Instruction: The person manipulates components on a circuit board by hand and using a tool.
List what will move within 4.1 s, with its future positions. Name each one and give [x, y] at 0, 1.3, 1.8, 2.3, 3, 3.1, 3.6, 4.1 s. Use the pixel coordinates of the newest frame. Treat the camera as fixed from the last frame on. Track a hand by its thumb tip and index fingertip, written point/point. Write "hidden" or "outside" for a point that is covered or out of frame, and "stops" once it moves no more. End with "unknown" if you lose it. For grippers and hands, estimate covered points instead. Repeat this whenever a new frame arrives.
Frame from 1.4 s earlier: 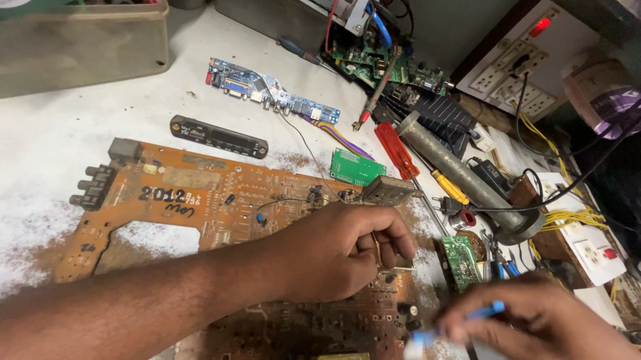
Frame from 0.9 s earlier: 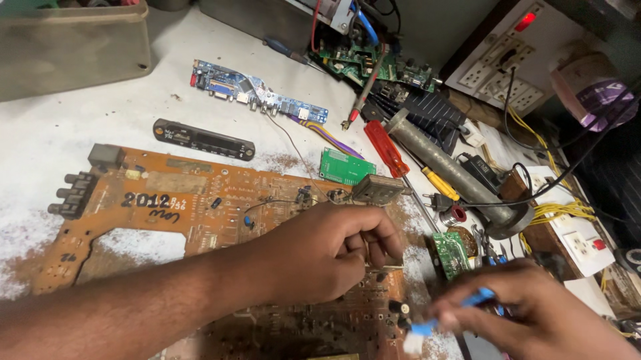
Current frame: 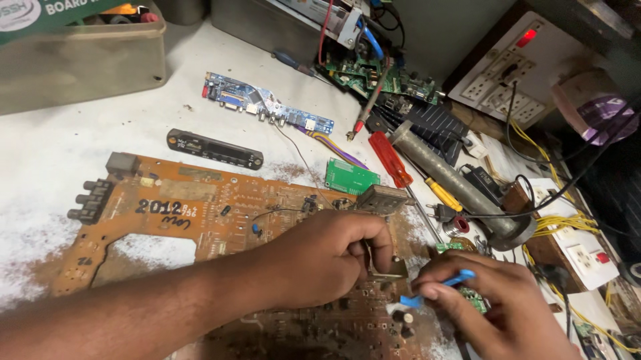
small blue brush: [433, 290] [504, 241] [528, 251] [506, 248] [490, 235] [437, 226] [397, 229] [364, 273]
large orange circuit board: [240, 270] [240, 287] [218, 359] [244, 335] [285, 296] [282, 298] [263, 284] [291, 268]
black audio player panel: [214, 150] [214, 150] [214, 150] [269, 154] [351, 161] [345, 148] stops
small flat green circuit board: [352, 177] [352, 177] [352, 177] [352, 177] [348, 141] [343, 131] stops
left hand: [345, 269]/[373, 273] outside outside unknown
right hand: [425, 291]/[419, 287] [503, 239]/[489, 225] [531, 248]/[518, 238] [510, 250]/[498, 239] [491, 237]/[472, 225] [448, 225]/[431, 217] [397, 236]/[382, 227] [370, 269]/[354, 268]

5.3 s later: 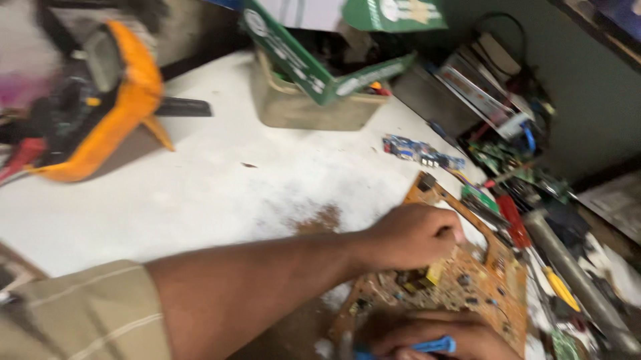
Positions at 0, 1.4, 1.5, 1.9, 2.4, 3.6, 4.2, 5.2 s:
small blue brush: [403, 351] [414, 358] [422, 354] outside [516, 352] outside outside [480, 348]
large orange circuit board: [446, 290] [444, 313] [445, 313] [443, 313] [449, 318] [445, 309] [445, 310] [449, 312]
left hand: [450, 239]/[456, 241] [456, 249]/[452, 255] [455, 248]/[451, 255] [456, 248]/[452, 255] [473, 256]/[453, 262] [480, 270]/[471, 267] [478, 268]/[471, 267] [473, 275]/[467, 273]
right hand: [404, 345]/[388, 336] outside [411, 359]/outside outside outside/[490, 358] outside outside outside/[472, 359]

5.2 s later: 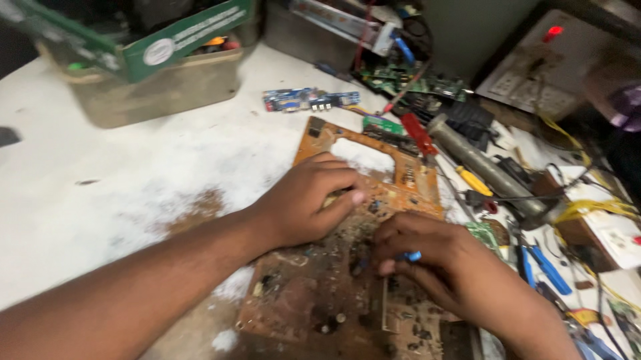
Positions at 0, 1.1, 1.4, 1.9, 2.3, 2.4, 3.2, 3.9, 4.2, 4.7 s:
small blue brush: [387, 262] [451, 239] [479, 257] [413, 298] [405, 330] [395, 293] [403, 346] [432, 346] [428, 353] [447, 323]
large orange circuit board: [353, 243] [390, 241] [378, 249] [349, 241] [358, 247] [355, 250] [363, 238] [366, 235] stops
left hand: [362, 197]/[364, 196] [364, 319]/[369, 321] [373, 263]/[381, 284] [372, 220]/[390, 226] [371, 222]/[397, 225] [369, 223]/[394, 229] [382, 309]/[388, 307] [381, 310]/[386, 309] [379, 308]/[385, 307] [364, 305]/[373, 304]
right hand: [394, 278]/[384, 275] [444, 245]/[432, 240] [484, 266]/[466, 262] [401, 294]/[404, 299] [395, 321]/[396, 307] [405, 312]/[399, 294] [433, 355]/[436, 346] [433, 356]/[423, 345] outside/[421, 355] [438, 335]/[432, 332]

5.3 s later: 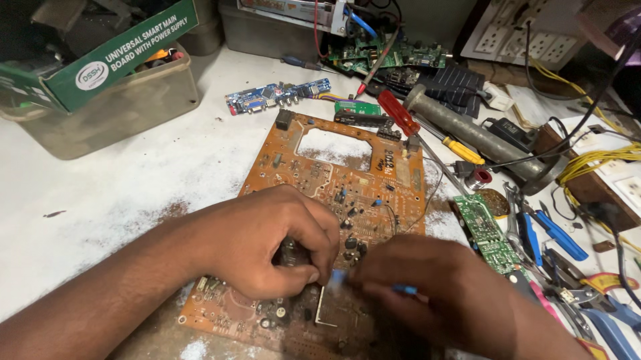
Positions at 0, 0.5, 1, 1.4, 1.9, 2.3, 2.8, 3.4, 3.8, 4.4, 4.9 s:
small blue brush: [371, 283] [373, 277] [371, 268] [372, 266] [394, 304] [380, 318] [396, 332] [461, 253] [469, 184] [507, 167] [500, 174]
black audio player panel: [363, 120] [363, 120] [363, 120] [363, 120] [363, 120] [363, 120] [363, 120] [363, 120] [363, 120] [363, 120] [370, 108]
left hand: [299, 277]/[317, 282] [300, 273]/[315, 279] [303, 276]/[317, 280] [303, 278]/[316, 280] [301, 274]/[314, 279] [301, 277]/[312, 280] [301, 275]/[313, 277] [312, 276]/[320, 275] [337, 254]/[328, 247] [286, 225]/[269, 193] [271, 164]/[286, 128]
right hand: [369, 314]/[355, 303] [369, 312]/[356, 300] [373, 283]/[359, 276] [372, 278]/[363, 271] [391, 326]/[381, 326] [373, 332]/[376, 343] [390, 349]/[375, 349] [435, 266]/[435, 274] [458, 179]/[454, 178] [500, 152]/[494, 156] [492, 166]/[486, 164]

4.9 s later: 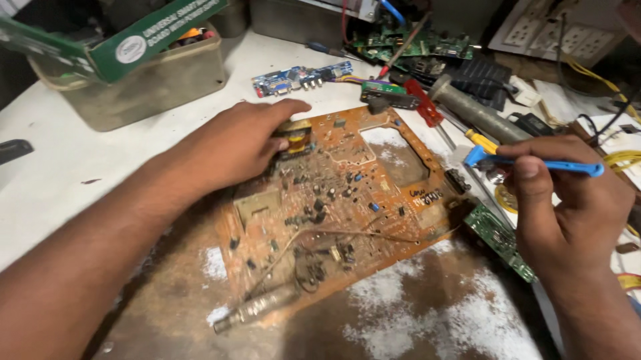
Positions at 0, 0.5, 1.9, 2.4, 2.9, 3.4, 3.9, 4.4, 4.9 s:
small blue brush: [529, 162] [423, 239] [403, 204] [432, 213] [397, 227] [358, 248] [371, 234] [378, 227] [382, 232]
large orange circuit board: [335, 200] [320, 204] [304, 204] [307, 198] [304, 195] [311, 194] [315, 196] [322, 189] [318, 194]
left hand: [292, 149]/[308, 113] [337, 240]/[337, 232] [337, 218]/[330, 213] [328, 254]/[333, 235] [320, 233]/[336, 226] [326, 214]/[349, 211] [327, 219]/[352, 213] [329, 218]/[355, 209] [322, 219]/[351, 210]
right hand: [521, 154]/[514, 153] [421, 239]/[414, 243] [393, 209]/[384, 211] [430, 203]/[421, 214] [392, 218]/[388, 230] [353, 239]/[349, 241] [367, 231]/[368, 236] [362, 227]/[371, 235] [367, 232]/[370, 236]

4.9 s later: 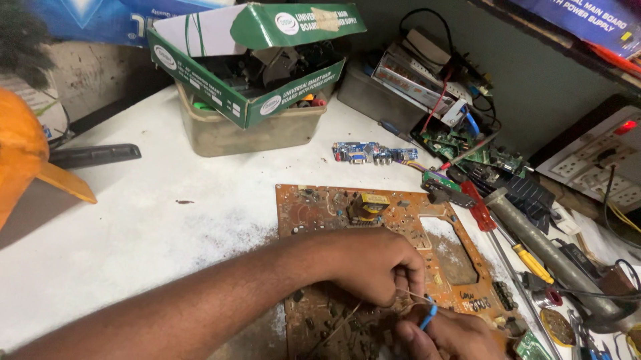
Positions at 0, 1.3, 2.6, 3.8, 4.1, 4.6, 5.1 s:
small blue brush: [424, 325] [395, 339] [432, 346] [529, 291] [526, 298] [446, 341] [442, 334]
large orange circuit board: [384, 272] [382, 269] [391, 270] [372, 274] [367, 273] [371, 277] [370, 279]
left hand: [385, 298]/[411, 297] [390, 291]/[410, 293] [405, 300]/[423, 296] [406, 283]/[419, 288] [399, 320]/[401, 298] [386, 312]/[408, 305] [385, 316]/[407, 303]
right hand: [410, 321]/[409, 324] [385, 338]/[380, 336] [449, 277]/[449, 277] [531, 279]/[516, 283] [533, 288]/[515, 287] [452, 324]/[442, 335] [447, 331]/[440, 336]

